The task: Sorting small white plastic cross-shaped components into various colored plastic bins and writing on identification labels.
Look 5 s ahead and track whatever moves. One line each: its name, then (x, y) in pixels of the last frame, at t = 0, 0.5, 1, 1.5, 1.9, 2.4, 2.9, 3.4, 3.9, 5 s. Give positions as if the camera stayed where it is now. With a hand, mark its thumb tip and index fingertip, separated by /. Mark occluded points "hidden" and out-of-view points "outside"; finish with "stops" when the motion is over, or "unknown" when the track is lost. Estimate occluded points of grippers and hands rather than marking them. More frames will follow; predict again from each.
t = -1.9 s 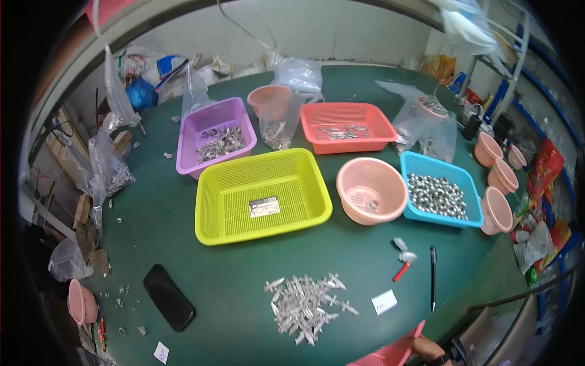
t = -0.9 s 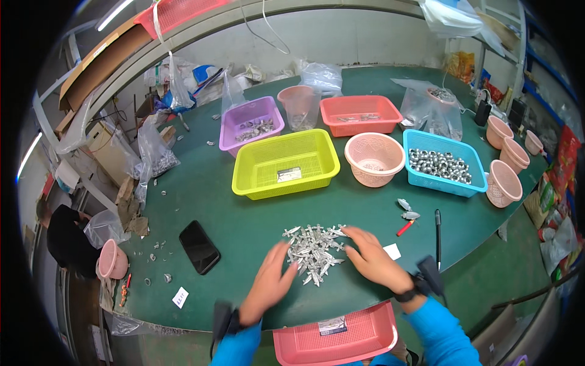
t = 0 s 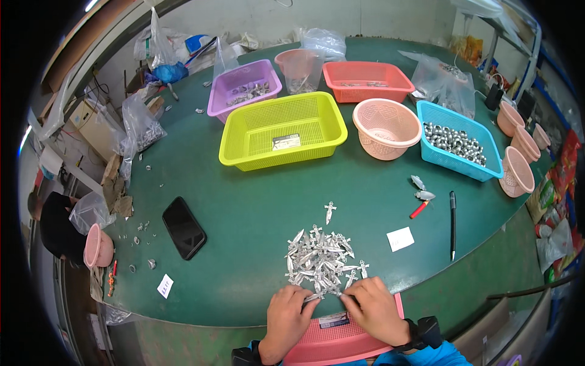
left hand: (316, 302)/(309, 295) (322, 298)/(310, 286) (313, 304)/(307, 299) (312, 322)/(303, 314) (317, 312)/(311, 306) (300, 287)/(290, 274) (294, 319)/(289, 312) (293, 299)/(292, 295) (312, 290)/(307, 280) (307, 298)/(298, 288)
right hand: (346, 300)/(349, 293) (349, 294)/(353, 273) (365, 286)/(364, 277) (368, 300)/(366, 295) (335, 302)/(342, 291) (363, 279)/(372, 262) (372, 303)/(372, 298) (369, 281)/(374, 277) (338, 279)/(339, 265) (330, 295)/(334, 285)

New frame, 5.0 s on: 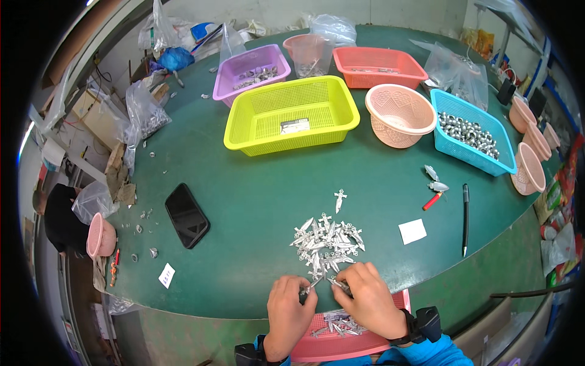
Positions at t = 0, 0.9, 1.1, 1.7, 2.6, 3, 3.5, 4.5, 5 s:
left hand: (313, 291)/(303, 281) (320, 296)/(315, 291) (319, 295)/(308, 281) (316, 314)/(310, 298) (325, 285)/(329, 267) (308, 287)/(310, 278) (352, 285)/(354, 265) (330, 283)/(327, 261) (322, 290)/(325, 282)
right hand: (337, 288)/(342, 279) (361, 296)/(363, 291) (346, 286)/(350, 272) (354, 308)/(353, 290) (352, 282)/(353, 268) (361, 293)/(361, 289) (370, 278)/(371, 259) (354, 269)/(348, 250) (351, 287)/(346, 275)

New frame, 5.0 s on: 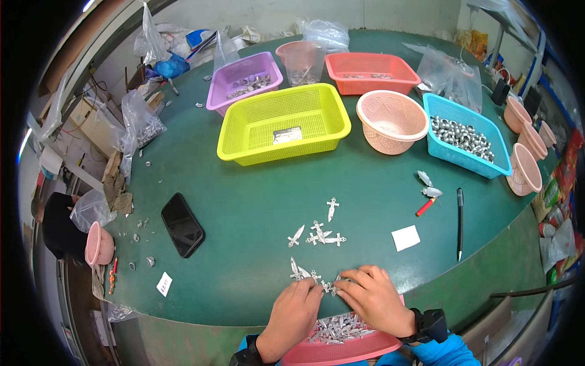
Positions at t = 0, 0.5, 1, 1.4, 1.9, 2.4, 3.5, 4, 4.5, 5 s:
left hand: (318, 298)/(320, 289) (322, 324)/(319, 309) (308, 295)/(300, 280) (321, 329)/(320, 317) (303, 298)/(291, 288) (307, 314)/(300, 294) (293, 283)/(293, 275) (322, 257)/(320, 238) (328, 321)/(331, 302) (334, 296)/(334, 283)
right hand: (346, 295)/(340, 283) (362, 302)/(361, 294) (363, 289)/(360, 275) (361, 303)/(356, 292) (312, 282)/(314, 268) (331, 298)/(328, 287) (355, 275)/(360, 269) (335, 257)/(329, 240) (360, 317)/(355, 309) (403, 276)/(401, 273)

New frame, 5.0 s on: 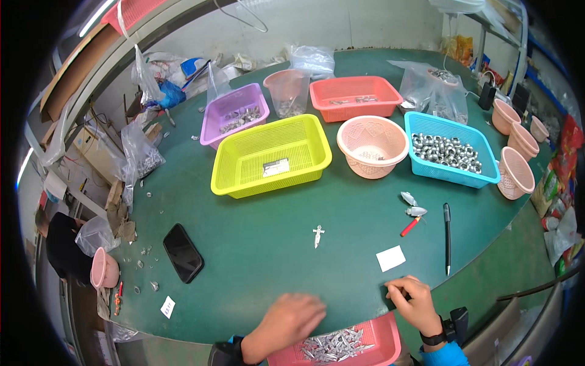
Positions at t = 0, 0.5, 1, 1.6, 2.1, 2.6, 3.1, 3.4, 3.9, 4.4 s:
single silvery cross-shaped part: (317, 236) (325, 249) hidden hidden hidden hidden hidden hidden hidden hidden
black pen: (448, 238) (448, 238) (445, 236) (474, 237) (451, 254) (454, 253) (456, 258) (454, 256) (445, 253) (436, 250)
lime-green plastic basket: (271, 156) (271, 156) (271, 156) (271, 156) (270, 177) (242, 199) (247, 202) (242, 215) stops
clear plastic bag of metal parts: (289, 97) (289, 97) (289, 97) (289, 97) (289, 97) (289, 97) (289, 97) (289, 97) (291, 105) (309, 153)
left hand: (322, 315)/(322, 303) (327, 251)/(323, 243) (343, 340)/(354, 318) (373, 294)/(379, 266) (280, 220)/(288, 209) (252, 242)/(261, 231) (260, 245)/(267, 234) (280, 169)/(273, 144) (282, 102)/(279, 98) (298, 175)/(298, 176)
right hand: (389, 293)/(387, 290) (388, 295)/(387, 291) (442, 271)/(440, 270) (463, 247)/(464, 249) (447, 240)/(442, 239) (446, 237)/(439, 235) (442, 236)/(436, 235) (442, 238)/(437, 236) (433, 255)/(431, 250) (434, 247)/(430, 244)

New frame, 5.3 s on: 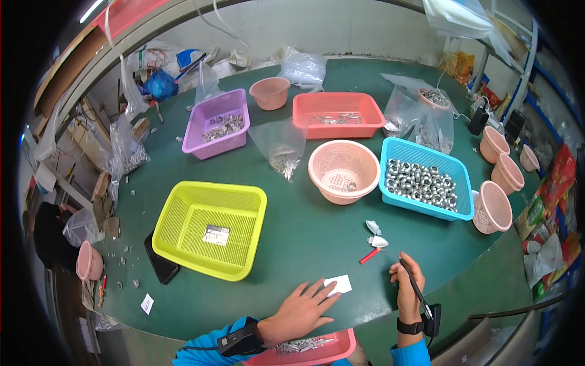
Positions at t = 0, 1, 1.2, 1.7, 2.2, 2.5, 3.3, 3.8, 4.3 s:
pink rectangular plastic basket: (302, 349) (302, 349) (302, 349) (302, 349) (302, 349) (302, 349) (300, 343) outside (144, 331)
bunch of small silvery cross-shaped parts: (303, 346) hidden hidden hidden hidden hidden (293, 346) outside (156, 333)
black pen: (416, 288) (333, 325) (329, 327) (336, 323) (335, 323) (374, 310) (382, 269) stops
white paper label: (337, 285) (299, 311) (298, 312) (295, 311) (298, 311) (296, 310) (286, 308) (287, 306) (286, 310)
left hand: (330, 320)/(334, 296) (301, 340)/(298, 322) (297, 340)/(294, 325) (295, 339)/(293, 322) (300, 341)/(298, 323) (301, 340)/(299, 322) (254, 357)/(250, 348) outside outside
right hand: (404, 265)/(400, 256) (305, 315)/(311, 316) (304, 317)/(310, 316) (309, 317)/(315, 315) (310, 316)/(317, 314) (354, 301)/(358, 307) (302, 303)/(297, 280) (299, 299)/(293, 286) (250, 244)/(251, 242)

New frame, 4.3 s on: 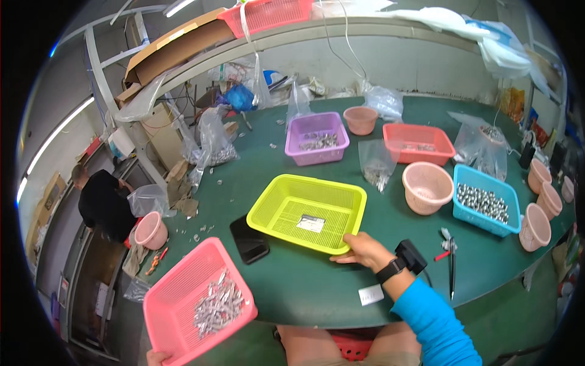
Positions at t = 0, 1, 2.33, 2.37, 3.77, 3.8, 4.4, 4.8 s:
pink rectangular plastic basket: (199, 303) (300, 244) (207, 186) (207, 186) (347, 235) (356, 229) (412, 163) (402, 210)
bunch of small silvery cross-shaped parts: (218, 306) (295, 245) (195, 169) (195, 169) (348, 234) (357, 226) (379, 167) (356, 208)
lime-green plastic basket: (308, 214) (243, 183) stops
empty clear plastic bag: hidden hidden (208, 19) (216, 47) (199, 218) (210, 219) (356, 243) (304, 198)
left hand: (164, 354)/(166, 351) (254, 297)/(261, 294) (190, 226)/(190, 213) (196, 229)/(196, 209) (195, 231)/(189, 235) (207, 230)/(202, 233) (354, 237)/(350, 249) (302, 201)/(297, 209)
right hand: (342, 236)/(338, 238) (364, 192)/(363, 196) (181, 66)/(180, 59) (181, 97)/(184, 93) (389, 258)/(387, 240) (404, 257)/(403, 235) (471, 199)/(475, 162) (442, 257)/(451, 231)

